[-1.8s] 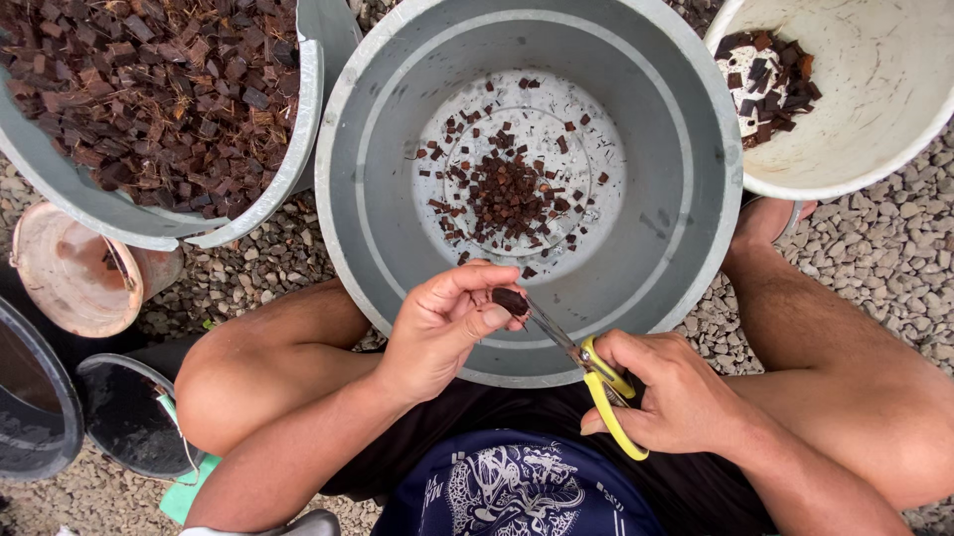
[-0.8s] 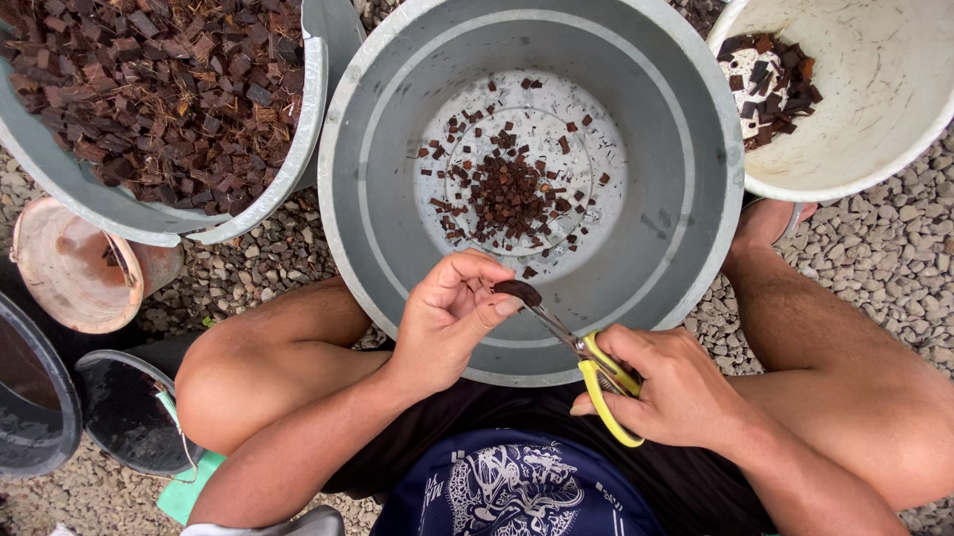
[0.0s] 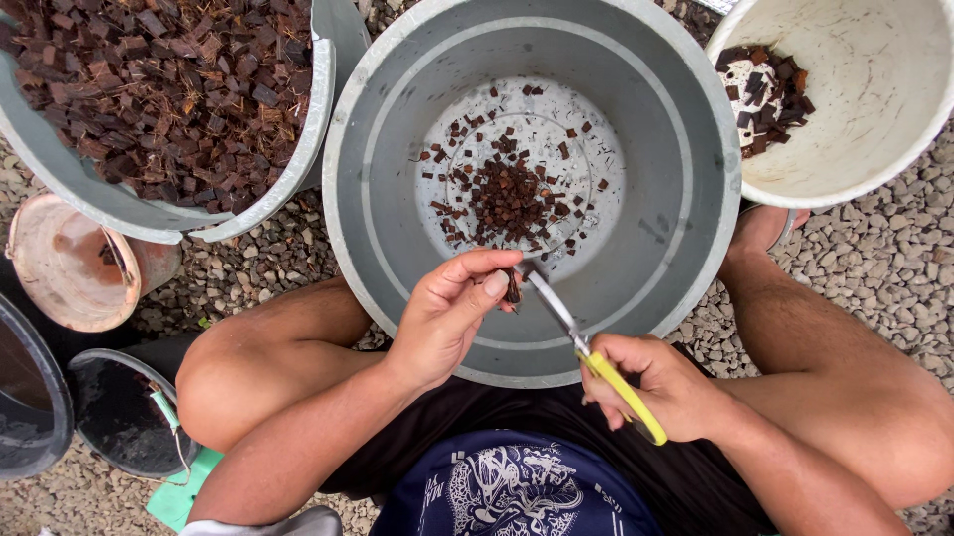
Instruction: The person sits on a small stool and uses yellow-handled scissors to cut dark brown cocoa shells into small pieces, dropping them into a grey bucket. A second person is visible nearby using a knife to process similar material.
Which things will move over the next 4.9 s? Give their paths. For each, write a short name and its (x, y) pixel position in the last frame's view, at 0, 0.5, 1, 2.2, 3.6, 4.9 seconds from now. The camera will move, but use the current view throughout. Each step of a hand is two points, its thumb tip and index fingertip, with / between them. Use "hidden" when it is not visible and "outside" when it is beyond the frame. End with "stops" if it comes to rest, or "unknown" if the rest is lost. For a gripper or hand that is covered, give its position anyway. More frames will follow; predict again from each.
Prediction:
yellow-handled scissors: (587, 354) (587, 344) (579, 346) (580, 345) (601, 341) (586, 354)
left hand: (495, 284)/(513, 261) (502, 289)/(515, 261) (495, 284)/(511, 258) (503, 297)/(512, 260) (517, 312)/(512, 280) (500, 296)/(499, 272)
right hand: (585, 387)/(595, 392) (570, 400)/(599, 358) (565, 390)/(589, 343) (563, 392)/(598, 347) (578, 358)/(603, 358) (578, 401)/(596, 372)

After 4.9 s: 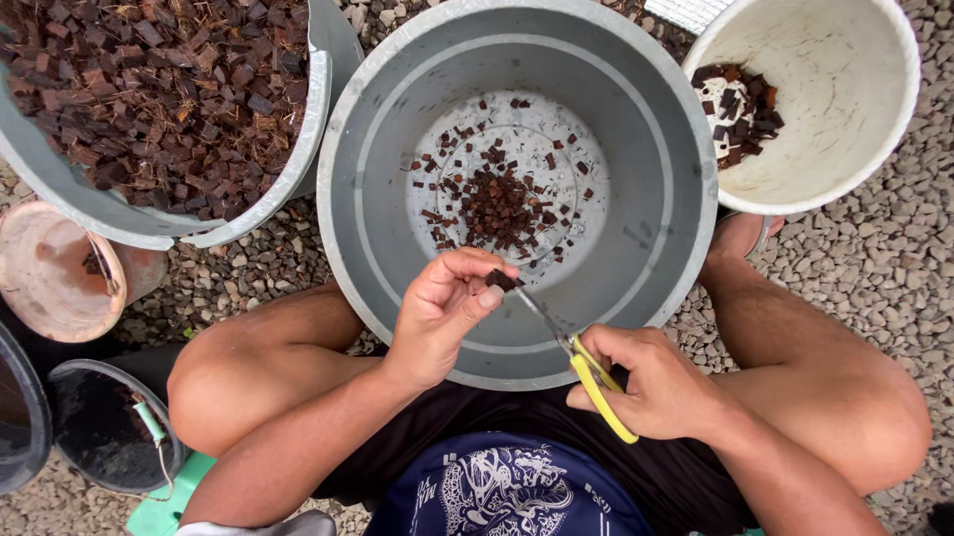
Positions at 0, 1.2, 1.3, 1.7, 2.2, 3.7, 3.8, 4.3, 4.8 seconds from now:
yellow-handled scissors: (575, 353) (566, 376) (564, 374) (548, 353) (560, 353) (568, 290) (579, 275) (593, 285) (584, 270)
small dark brown shell piece: (501, 280) (508, 308) (509, 305) (496, 264) (510, 278) (526, 272) hidden hidden hidden
left hand: (493, 296)/(492, 272) (509, 326)/(508, 302) (509, 323)/(510, 299) (492, 279)/(493, 254) (506, 296)/(494, 278) (534, 287)/(529, 262) (543, 282)/(501, 224) (348, 189)/(336, 162) (223, 123)/(226, 72)
right hand: (569, 399)/(585, 370) (564, 408)/(583, 414) (558, 407)/(580, 418) (545, 384)/(564, 390) (555, 392)/(560, 388) (552, 296)/(563, 324) (562, 292)/(586, 300) (593, 301)/(621, 291) (576, 286)/(604, 273)

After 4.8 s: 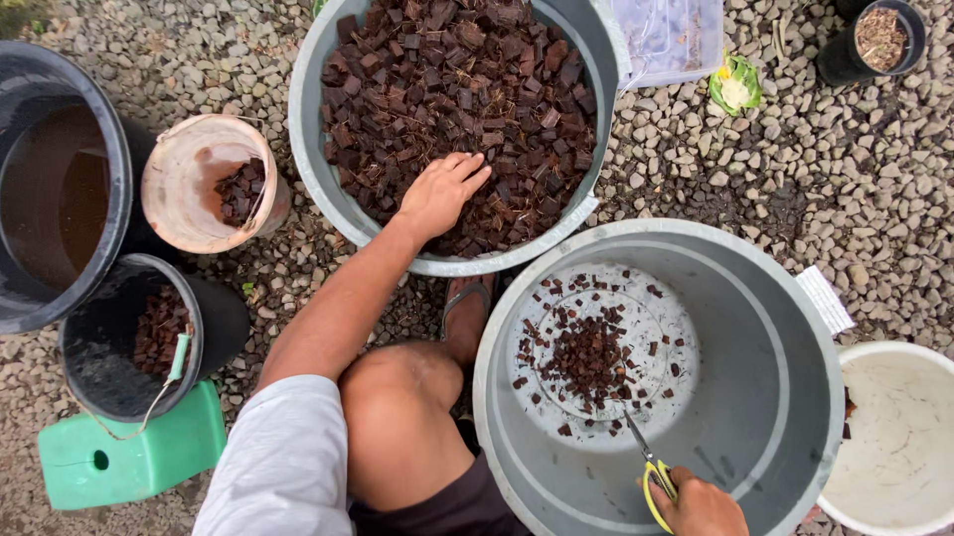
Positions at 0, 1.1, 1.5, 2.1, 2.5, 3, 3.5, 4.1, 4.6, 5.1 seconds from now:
yellow-handled scissors: (651, 465) (645, 461) (658, 479) (652, 482) (647, 479) (648, 477) (694, 492) outside (647, 535) (693, 477)
square dark brown shell piece: hidden (604, 272) (714, 487) (670, 477) (640, 477) (643, 488) (655, 470) (640, 467) (624, 445) hidden
left hand: (467, 184)/(500, 156) (581, 269)/(610, 240) (697, 486)/(730, 454) (658, 481)/(689, 442) (625, 488)/(654, 443) (630, 498)/(659, 463) (637, 478)/(664, 446) (628, 495)/(645, 439) (620, 469)/(630, 427) (648, 438)/(659, 409)
right hand: (640, 475)/(666, 477) (642, 483)/(666, 483) (654, 506)/(679, 503) (648, 509)/(673, 514) (642, 508)/(667, 511) (644, 504)/(670, 507) (663, 509)/(701, 505) outside outside (674, 499)/(698, 502)

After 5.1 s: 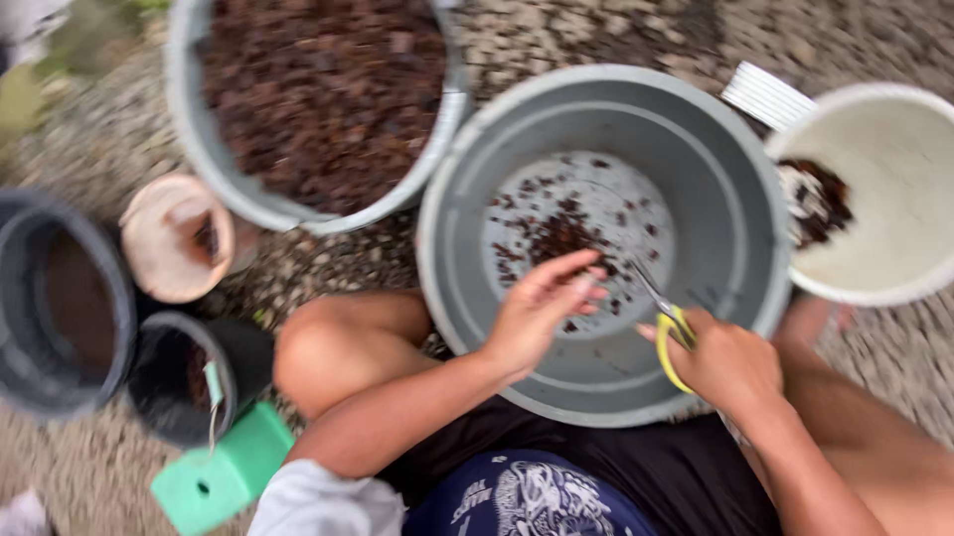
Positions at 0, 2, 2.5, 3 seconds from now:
yellow-handled scissors: (666, 311) hidden (624, 365) (639, 471)
square dark brown shell piece: hidden (413, 148) (491, 345) (578, 417)
left hand: (581, 285)/(591, 258) (438, 162)/(411, 101) (488, 375)/(498, 310) (577, 456)/(577, 390)
right hand: (651, 336)/(683, 332) (507, 231)/(517, 215) (598, 385)/(605, 368) (616, 505)/(659, 473)

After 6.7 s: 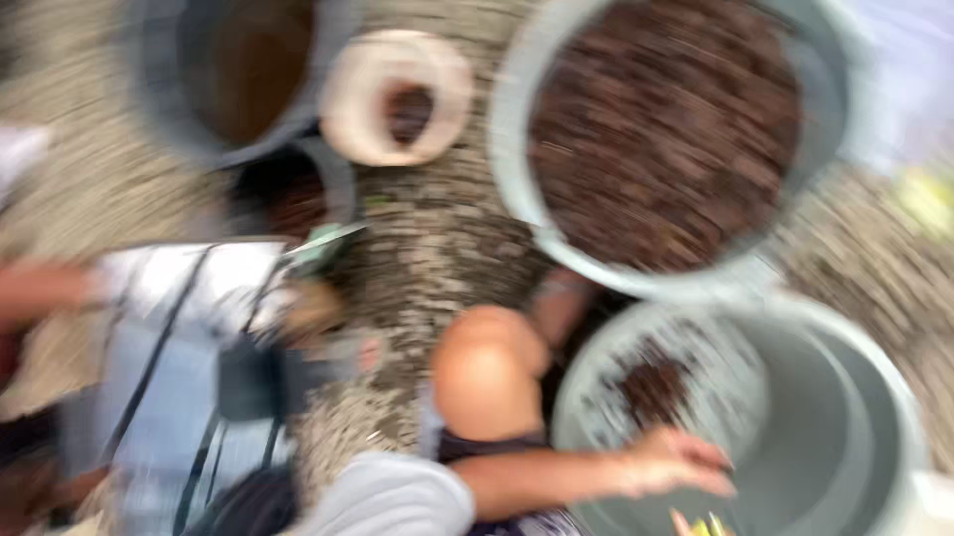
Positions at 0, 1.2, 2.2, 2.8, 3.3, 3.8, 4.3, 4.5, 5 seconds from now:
square dark brown shell piece: hidden (759, 506) outside outside outside (721, 514) outside outside outside
left hand: (740, 483)/(747, 461) (743, 522)/(759, 500) outside/(757, 528) outside/(733, 516) outside/(722, 519) (704, 531)/(722, 509) outside outside outside

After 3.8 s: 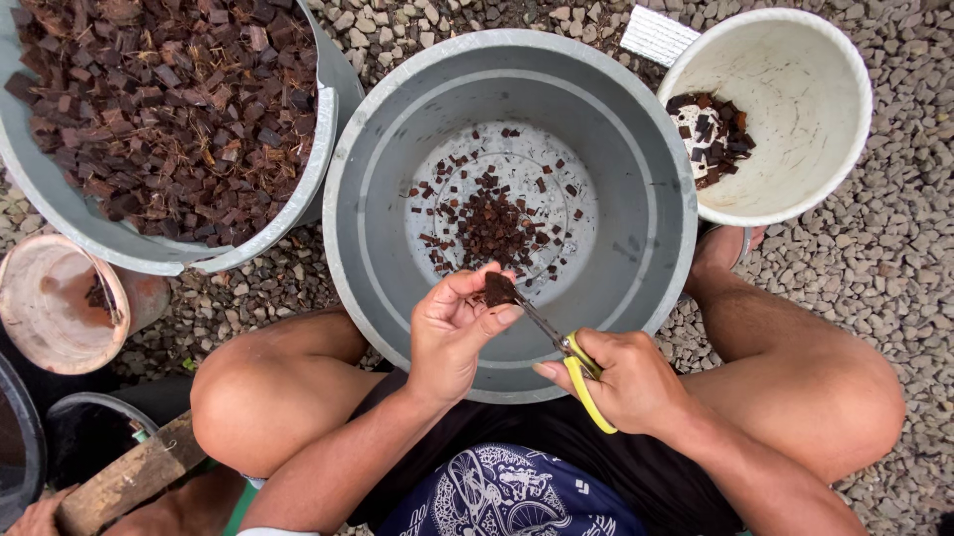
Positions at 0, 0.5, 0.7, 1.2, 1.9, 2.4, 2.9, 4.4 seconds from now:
yellow-handled scissors: (566, 347) (581, 352) (587, 356) (582, 353) (575, 339) (576, 346) (634, 288) (584, 363)
square dark brown shell piece: (499, 289) (513, 316) (521, 321) (514, 308) (510, 295) (512, 283) (510, 277) (516, 338)
left hand: (506, 314)/(491, 286) (523, 345)/(505, 299) (529, 348)/(511, 308) (527, 334)/(508, 295) (519, 319)/(500, 289) (516, 313)/(510, 276) (494, 288)/(515, 247) (534, 384)/(525, 313)
right hand: (545, 372)/(591, 373) (556, 382)/(599, 356) (558, 386)/(603, 360) (554, 374)/(604, 370) (547, 369)/(596, 350) (559, 363)/(586, 376) (618, 300)/(618, 331) (557, 387)/(609, 356)

